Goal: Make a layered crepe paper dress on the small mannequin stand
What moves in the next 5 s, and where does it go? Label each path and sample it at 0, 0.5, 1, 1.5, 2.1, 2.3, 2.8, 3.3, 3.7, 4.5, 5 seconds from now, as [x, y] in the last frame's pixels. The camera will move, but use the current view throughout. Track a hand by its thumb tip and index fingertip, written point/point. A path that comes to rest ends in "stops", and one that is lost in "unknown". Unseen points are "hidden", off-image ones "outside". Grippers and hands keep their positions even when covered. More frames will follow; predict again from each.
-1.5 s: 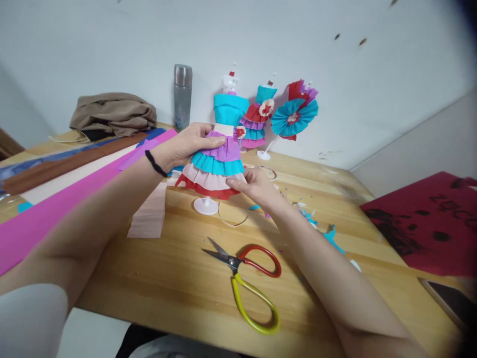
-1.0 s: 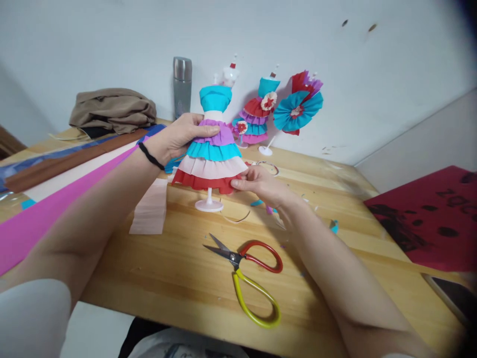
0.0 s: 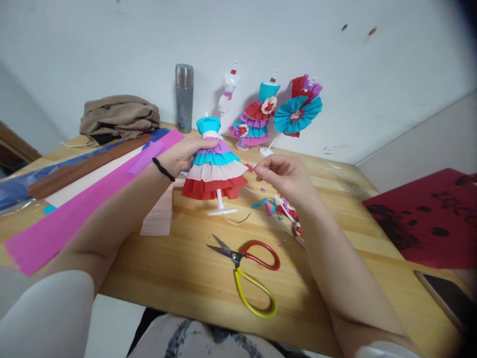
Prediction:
small mannequin in a tiered crepe paper dress with white waistband: [213, 161] [220, 171] [246, 198] [225, 206] [221, 201] [222, 199] [219, 201] [221, 201] [221, 207] [218, 202] [217, 204]
left hand: [221, 144]/[222, 146] [235, 154]/[235, 153] [265, 181]/[260, 173] [241, 192]/[228, 194] [222, 227]/[222, 231] [227, 219]/[230, 224] [222, 222]/[226, 222] [219, 214]/[219, 218] [222, 202]/[219, 205] [220, 220]/[223, 221] [220, 219]/[222, 220]
right hand: [250, 169]/[253, 175] [246, 176]/[241, 147] [255, 158]/[249, 157] [245, 195]/[245, 197] [239, 210]/[236, 215] [237, 202]/[236, 209] [234, 208]/[229, 210] [232, 203]/[230, 209] [230, 204]/[230, 210] [228, 206]/[226, 208] [228, 206]/[223, 208]

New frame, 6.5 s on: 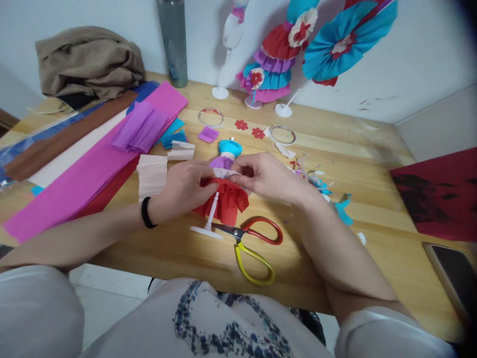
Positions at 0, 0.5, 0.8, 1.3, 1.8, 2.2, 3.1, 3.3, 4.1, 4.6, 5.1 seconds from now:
left hand: [213, 181]/[208, 189] [219, 175]/[219, 179] [213, 200]/[220, 196] [218, 190]/[216, 195] [225, 187]/[219, 196] [221, 184]/[224, 185] [217, 184]/[215, 189] [218, 188]/[214, 195] [210, 185]/[203, 196] [222, 198]/[233, 196] [227, 198]/[235, 198]
right hand: [232, 178]/[239, 182] [227, 182]/[227, 183] [234, 177]/[231, 183] [235, 177]/[234, 183] [241, 167]/[238, 171] [246, 168]/[241, 171] [235, 174]/[231, 180] [237, 172]/[230, 175] [237, 202]/[239, 202] [244, 182]/[243, 177] [251, 174]/[245, 180]

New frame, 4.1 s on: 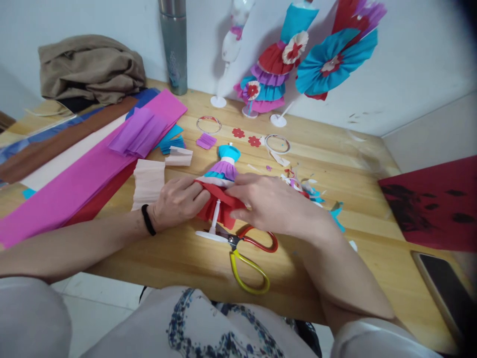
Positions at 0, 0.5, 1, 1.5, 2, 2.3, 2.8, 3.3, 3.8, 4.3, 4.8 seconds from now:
small mannequin in a tiered crepe paper dress with white waistband: [220, 187] [224, 183] [225, 184] [226, 184] [226, 180] [229, 178] [227, 173] [225, 174] [226, 177] [225, 177] [221, 181]
left hand: [207, 191]/[200, 202] [218, 205]/[229, 203] [223, 205]/[231, 205] [225, 202]/[232, 203] [228, 199]/[234, 197] [231, 187]/[228, 191] [233, 190]/[235, 190] [229, 190]/[234, 189] [229, 189]/[235, 191] [230, 195]/[235, 198] [223, 179]/[225, 187]
right hand: [233, 209]/[234, 208] [240, 189]/[239, 184] [247, 182]/[241, 187] [248, 180]/[240, 186] [247, 176]/[238, 182] [249, 172]/[239, 179] [244, 169]/[236, 175] [244, 164]/[234, 168] [244, 159]/[234, 165] [243, 161]/[233, 165] [239, 165]/[231, 165]

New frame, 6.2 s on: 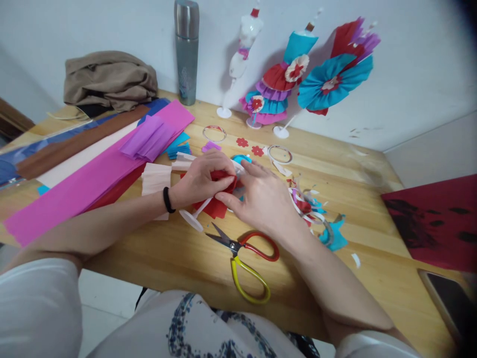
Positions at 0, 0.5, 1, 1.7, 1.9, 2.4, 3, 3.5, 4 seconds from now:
left hand: [232, 175]/[230, 181] [229, 173]/[226, 182] [233, 226]/[222, 212] [226, 188]/[217, 198] [223, 185]/[210, 198] [227, 187]/[213, 194] [223, 183]/[214, 191] stops
right hand: [221, 192]/[231, 185] [247, 188]/[235, 194] [243, 181]/[235, 190] [237, 181]/[233, 192] [245, 178]/[241, 189] [237, 180]/[232, 185] [241, 177]/[235, 182] [242, 176]/[236, 180] [240, 182]/[234, 186]

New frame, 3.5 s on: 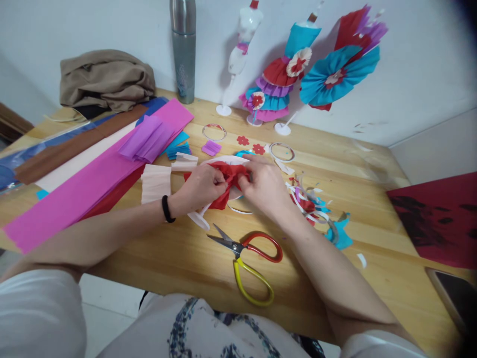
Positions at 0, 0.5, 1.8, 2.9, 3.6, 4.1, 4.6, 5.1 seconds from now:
small mannequin in a tiered crepe paper dress with white waistband: [227, 178] [225, 180] [228, 178] [228, 179] [225, 180] [226, 184] [224, 188] [223, 191]
left hand: [221, 186]/[213, 193] [221, 186]/[213, 191] [225, 186]/[216, 191] [225, 186]/[221, 189] [223, 187]/[225, 188] [231, 207]/[224, 205] [224, 204]/[204, 218] [222, 214]/[205, 219]
right hand: [243, 176]/[237, 180] [241, 182]/[235, 187] [242, 182]/[237, 186] [238, 182]/[240, 191] [243, 189]/[237, 196] [243, 195]/[233, 207] [245, 180]/[233, 185] [241, 180]/[229, 180]

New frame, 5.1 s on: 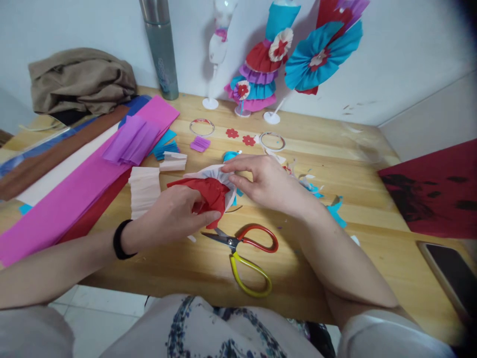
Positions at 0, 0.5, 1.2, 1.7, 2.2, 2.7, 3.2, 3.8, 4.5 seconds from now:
small mannequin in a tiered crepe paper dress with white waistband: [212, 188] [211, 189] [209, 189] [205, 198] [212, 183] [219, 173] [217, 167] [226, 175] [225, 175]
left hand: [213, 211]/[197, 219] [212, 214]/[206, 215] [210, 205]/[200, 218] [202, 239]/[184, 249] [222, 239]/[206, 236] [216, 194]/[221, 181] [223, 199]/[217, 200] [230, 171]/[221, 173] [225, 180]/[219, 184]
right hand: [229, 176]/[218, 177] [229, 174]/[216, 177] [221, 182]/[206, 180] [219, 181]/[211, 184] [231, 176]/[215, 181] [232, 186]/[246, 189] unknown

